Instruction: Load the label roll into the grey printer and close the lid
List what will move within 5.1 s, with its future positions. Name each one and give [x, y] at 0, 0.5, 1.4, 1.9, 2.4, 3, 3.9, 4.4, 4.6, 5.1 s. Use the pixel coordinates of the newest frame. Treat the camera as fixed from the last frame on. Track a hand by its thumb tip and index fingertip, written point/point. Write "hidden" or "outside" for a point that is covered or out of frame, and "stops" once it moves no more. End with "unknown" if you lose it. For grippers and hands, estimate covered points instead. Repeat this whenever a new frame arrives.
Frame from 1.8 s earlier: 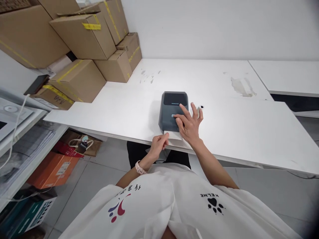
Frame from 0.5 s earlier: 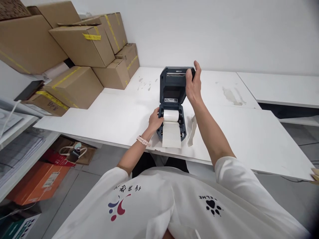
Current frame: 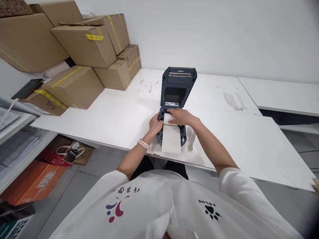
grey label printer: [173, 108] [173, 109] [173, 110] [174, 108] [172, 109] [172, 108] [173, 121] stops
large white label roll: [171, 119] [197, 103] [194, 107] stops
small white label roll: [198, 121] [198, 121] [198, 121] [172, 114] [169, 123] [171, 125] stops
left hand: [162, 123]/[164, 113] [162, 123]/[163, 112] [162, 123]/[162, 112] [162, 123]/[163, 112] [164, 123]/[162, 112] [167, 122]/[162, 111] [153, 129]/[154, 126] [168, 131]/[160, 121] [164, 138]/[156, 130] [173, 146]/[172, 155]
right hand: [169, 122]/[166, 112] [193, 115]/[188, 97] [200, 123]/[198, 114] [172, 117]/[167, 113] [171, 129]/[168, 127] [168, 141]/[165, 137] [199, 104]/[183, 105] [182, 129]/[178, 120] [182, 130]/[177, 124] [180, 133]/[172, 129]

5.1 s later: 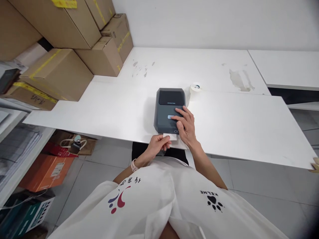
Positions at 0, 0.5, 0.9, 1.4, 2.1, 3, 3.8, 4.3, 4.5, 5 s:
grey label printer: [170, 111] [172, 109] [171, 96] [171, 93] [170, 94] stops
large white label roll: [195, 90] [195, 90] [195, 90] [195, 90] [195, 90] hidden [169, 107] stops
small white label roll: [167, 114] [167, 114] [167, 114] [168, 110] [201, 107] hidden hidden [198, 108] stops
left hand: [172, 136]/[170, 144] [152, 123]/[155, 114] [161, 108]/[157, 99] [158, 112]/[157, 98] [158, 112]/[157, 98] [158, 112]/[157, 98] [158, 112]/[158, 98] [161, 111]/[155, 99] [166, 121]/[155, 110] [162, 128]/[154, 116]
right hand: [178, 121]/[170, 118] [182, 127]/[188, 111] [193, 71]/[203, 47] [169, 102]/[165, 103] [199, 111]/[197, 106] unknown

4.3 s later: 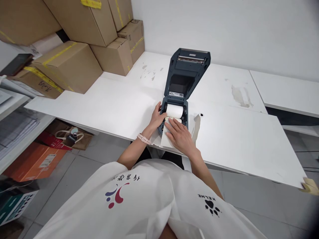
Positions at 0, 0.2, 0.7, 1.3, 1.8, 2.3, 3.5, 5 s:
grey label printer: [177, 100] [176, 100] [178, 100] [176, 115] [176, 115] [176, 114] [178, 105] [177, 99]
large white label roll: [174, 112] [174, 112] [174, 112] [174, 112] [174, 112] [174, 112] [174, 112] [208, 95]
left hand: [166, 113]/[161, 102] [170, 124]/[160, 112] [167, 130]/[159, 118] [165, 123]/[163, 117] [163, 130]/[158, 128] [167, 137]/[162, 147] [164, 107]/[163, 98] [163, 115]/[164, 104]
right hand: [166, 133]/[163, 125] [179, 121]/[176, 118] [222, 65]/[198, 65] [183, 122]/[188, 114] [182, 123]/[186, 114] [180, 121]/[191, 108] [204, 99]/[208, 86] [204, 99]/[206, 83]

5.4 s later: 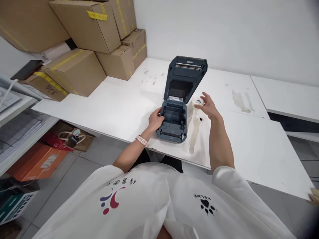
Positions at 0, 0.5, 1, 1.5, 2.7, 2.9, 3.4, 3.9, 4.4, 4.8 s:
grey label printer: [176, 104] [176, 104] [176, 104] [175, 103] [176, 103] [176, 104] [174, 119] stops
small white label roll: [200, 120] [205, 117] [169, 118] [172, 119] stops
left hand: [162, 118]/[163, 108] [162, 119]/[163, 108] [163, 118]/[164, 108] [166, 117]/[163, 107] [171, 133]/[161, 117] [169, 139]/[158, 122] [157, 126]/[157, 120] [167, 128]/[162, 119] [171, 141]/[165, 150] [155, 132]/[157, 141]
right hand: [196, 107]/[202, 94] [198, 122]/[195, 114] [171, 118]/[167, 114] [170, 137]/[167, 130] [198, 109]/[199, 97] [205, 66]/[204, 56] [185, 126]/[181, 119] [184, 126]/[176, 118] [183, 126]/[177, 124] [173, 130]/[173, 126]

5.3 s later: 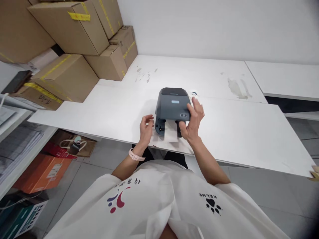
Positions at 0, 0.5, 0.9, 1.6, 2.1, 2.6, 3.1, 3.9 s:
grey label printer: [173, 111] [171, 99] stops
large white label roll: [193, 95] [193, 95] [193, 95] [193, 95] [194, 97] [196, 96] [171, 110] [171, 111]
small white label roll: [170, 114] [170, 114] [170, 114] [205, 111] [201, 110] stops
left hand: [153, 120]/[152, 117] [165, 115]/[160, 105] [161, 115]/[154, 101] [159, 115]/[157, 103] [158, 115]/[157, 103] [158, 115]/[157, 103] [158, 115]/[157, 103] [160, 114]/[159, 103]
right hand: [181, 123]/[187, 103] [192, 63]/[197, 45] [168, 112]/[168, 114] [202, 114]/[201, 108] [192, 104]/[195, 92] [187, 101]/[185, 95] [171, 118]/[168, 109] [167, 132]/[162, 124]

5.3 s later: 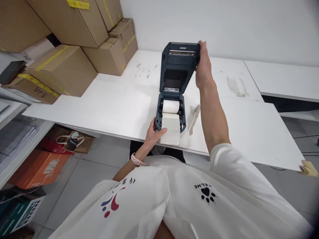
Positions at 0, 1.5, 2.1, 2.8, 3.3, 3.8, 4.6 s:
grey label printer: [172, 95] [172, 110] [172, 110] [172, 110] [173, 110] [173, 94] [173, 93]
large white label roll: [171, 107] [171, 107] [171, 107] [171, 107] [171, 107] [171, 107] [178, 105]
left hand: [166, 128]/[157, 117] [157, 125]/[156, 131] [162, 133]/[155, 140] [156, 121]/[155, 112] [154, 117]/[157, 106] [163, 110]/[160, 95] [161, 111]/[156, 95]
right hand: [207, 46]/[199, 44] [179, 117]/[187, 108] [175, 114]/[187, 102] [186, 119]/[188, 109] [193, 116]/[191, 105] [185, 78]/[193, 63] [178, 111]/[171, 90]

